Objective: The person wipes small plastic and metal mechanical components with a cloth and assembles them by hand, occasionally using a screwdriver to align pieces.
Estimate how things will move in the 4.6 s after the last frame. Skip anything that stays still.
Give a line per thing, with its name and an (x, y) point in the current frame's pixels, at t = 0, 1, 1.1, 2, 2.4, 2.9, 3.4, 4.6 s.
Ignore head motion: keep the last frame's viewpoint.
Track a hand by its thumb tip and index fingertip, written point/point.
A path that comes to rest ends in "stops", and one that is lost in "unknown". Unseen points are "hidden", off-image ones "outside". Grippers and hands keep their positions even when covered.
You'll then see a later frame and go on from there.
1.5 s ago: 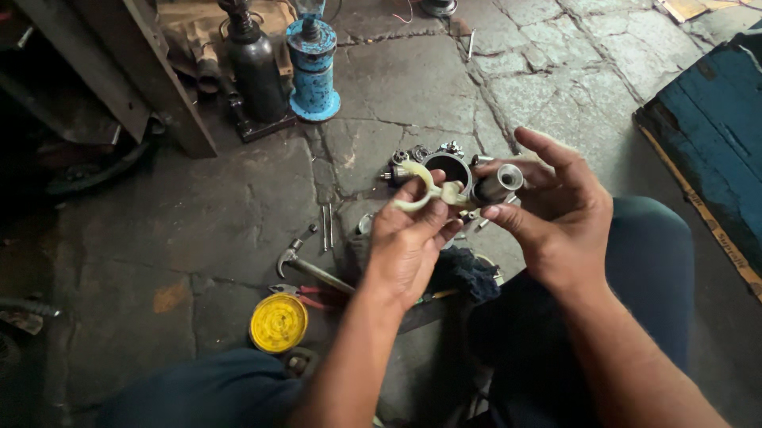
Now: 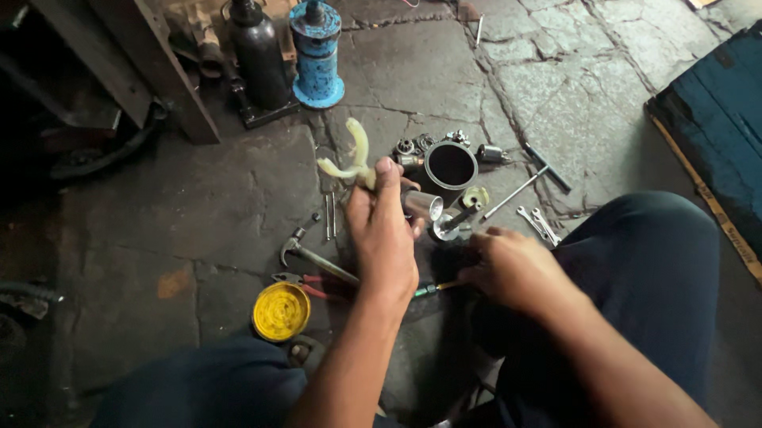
cream plastic fork lever: (357, 169) (393, 162) (394, 163) (407, 140) (393, 187) (416, 193) (434, 225) (420, 312)
metal cylindrical plunger with spring: (420, 204) (425, 212) (426, 213) (437, 206) (438, 225) (454, 232) (508, 225) (479, 238)
dark blue cloth: (458, 258) (448, 236) (454, 236) (466, 257) (470, 248) (467, 255) (528, 286) (528, 287)
left hand: (382, 166)/(401, 178) (414, 173)/(422, 181) (414, 169)/(421, 182) (429, 158)/(427, 164) (442, 169)/(426, 190) (461, 178)/(443, 187) (504, 205)/(486, 171) (486, 261)/(480, 230)
right hand: (472, 272)/(473, 251) (443, 254)/(469, 235) (450, 234)/(470, 212) (451, 230)/(434, 226) (474, 239)/(474, 211) (486, 255)/(472, 214) (536, 243)/(491, 235) (508, 245)/(493, 241)

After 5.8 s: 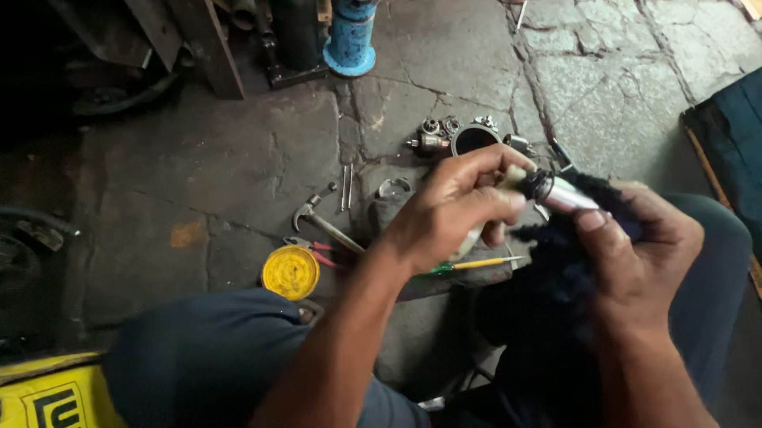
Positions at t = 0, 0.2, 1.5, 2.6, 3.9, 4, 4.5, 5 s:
cream plastic fork lever: (469, 240) (491, 210) hidden (505, 238) (505, 227) stops
metal cylindrical plunger with spring: (560, 194) (548, 190) (521, 215) (567, 231) (572, 204) (565, 199) (549, 176) (548, 178)
dark blue cloth: (566, 250) (560, 242) (536, 275) (560, 274) (563, 263) (554, 261) (547, 269) (545, 271)
left hand: (513, 194)/(530, 182) (513, 169)/(522, 184) (501, 177)/(492, 182) (535, 198)/(535, 201) (525, 181)/(528, 180) (522, 182)/(526, 184) (509, 178)/(520, 180) (513, 180)/(523, 183)
right hand: (584, 213)/(577, 205) (573, 200)/(574, 189) (537, 191)/(502, 210) (573, 206)/(555, 211) (574, 190)/(535, 197) (569, 193)/(544, 192) (542, 201)/(528, 205) (543, 200)/(526, 204)

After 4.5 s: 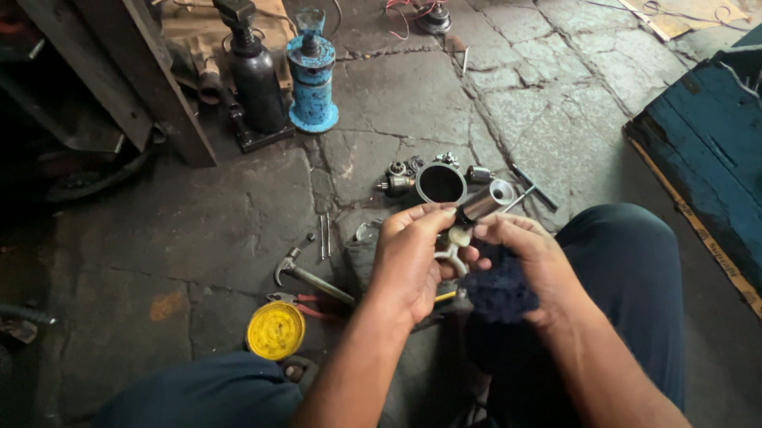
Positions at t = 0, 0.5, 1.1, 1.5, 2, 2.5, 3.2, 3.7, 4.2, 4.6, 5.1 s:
cream plastic fork lever: (454, 250) (457, 251) (467, 274) (456, 269) (441, 261) (424, 252) hidden hidden hidden hidden (430, 229)
metal cylindrical plunger with spring: (485, 202) (485, 204) (528, 260) (524, 282) (527, 248) (506, 230) (534, 228) (466, 264) (467, 250) (536, 237) (462, 191)
dark blue cloth: (500, 288) (499, 290) (514, 296) (522, 255) (487, 280) (480, 284) (480, 239) (481, 282) (491, 263) (479, 234) (478, 261)
left hand: (449, 209)/(461, 209) (454, 210)/(464, 212) (484, 231)/(492, 217) (484, 243)/(491, 229) (473, 228)/(475, 213) (460, 220)/(454, 205) (450, 215)/(449, 211) (453, 222)/(445, 212) (453, 218)/(445, 208) (428, 199)/(426, 200) (414, 186)/(421, 185)
right hand: (483, 225)/(473, 230) (486, 224)/(472, 230) (523, 230)/(505, 239) (522, 246)/(534, 219) (496, 247)/(489, 222) (480, 244)/(472, 229) (466, 256)/(460, 232) (479, 240)/(468, 243) (464, 254)/(469, 228) (461, 238)/(440, 220) (460, 251)/(452, 238)

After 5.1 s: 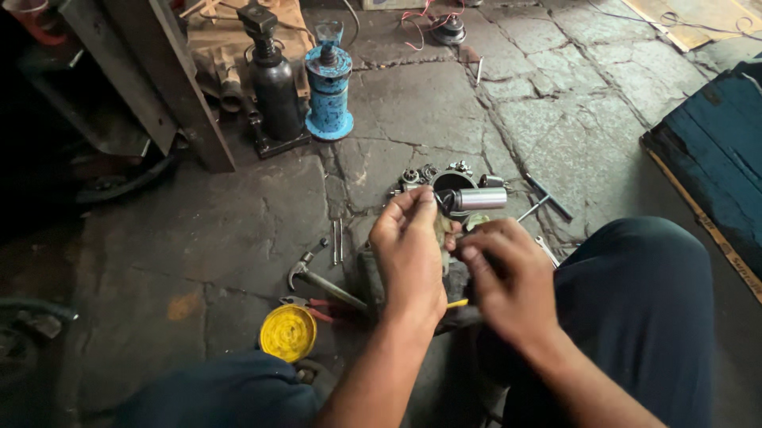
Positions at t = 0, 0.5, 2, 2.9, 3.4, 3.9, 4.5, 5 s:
cream plastic fork lever: (443, 235) (471, 248) hidden (496, 252) (490, 250) (496, 253) (500, 258) (470, 262)
metal cylindrical plunger with spring: (475, 199) (509, 207) (518, 231) (518, 244) (508, 248) (533, 268) (534, 270) (514, 253)
dark blue cloth: (491, 267) (509, 287) (542, 304) (513, 315) (512, 311) (509, 320) (507, 322) (507, 310)
left hand: (428, 193)/(435, 192) (457, 208)/(466, 204) (479, 229)/(483, 206) (482, 245)/(491, 240) (472, 245)/(479, 245) (481, 248)/(486, 247) (482, 252)/(486, 252) (479, 245)/(479, 249)
right hand: (473, 257)/(465, 245) (503, 226)/(496, 220) (551, 232)/(519, 208) (523, 252)/(508, 251) (511, 266)/(499, 237) (504, 266)/(524, 249) (513, 265)/(520, 250) (518, 254)/(517, 241)

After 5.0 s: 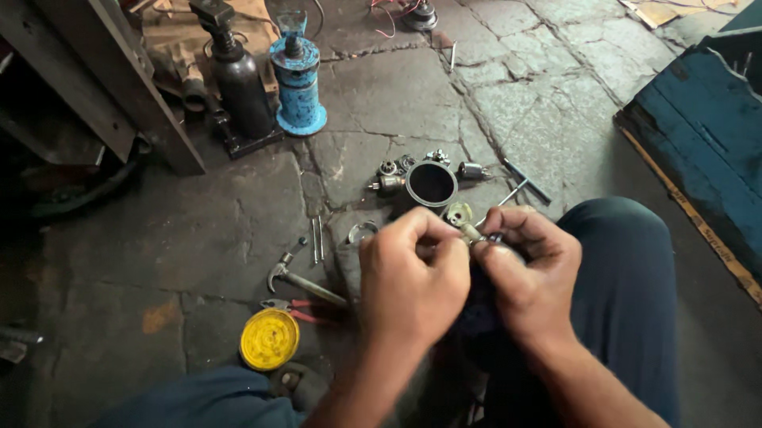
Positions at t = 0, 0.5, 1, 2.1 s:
cream plastic fork lever: (441, 252) (421, 256) hidden hidden
metal cylindrical plunger with spring: (486, 241) (517, 199) (475, 235) (509, 253)
dark blue cloth: (480, 300) (511, 266) (476, 296) (482, 318)
left hand: (447, 235)/(448, 240) (409, 238)/(415, 243) (415, 250)/(406, 237) (499, 267)/(502, 246)
right hand: (490, 242)/(488, 229) (518, 210)/(512, 201) (475, 244)/(477, 213) (506, 260)/(561, 239)

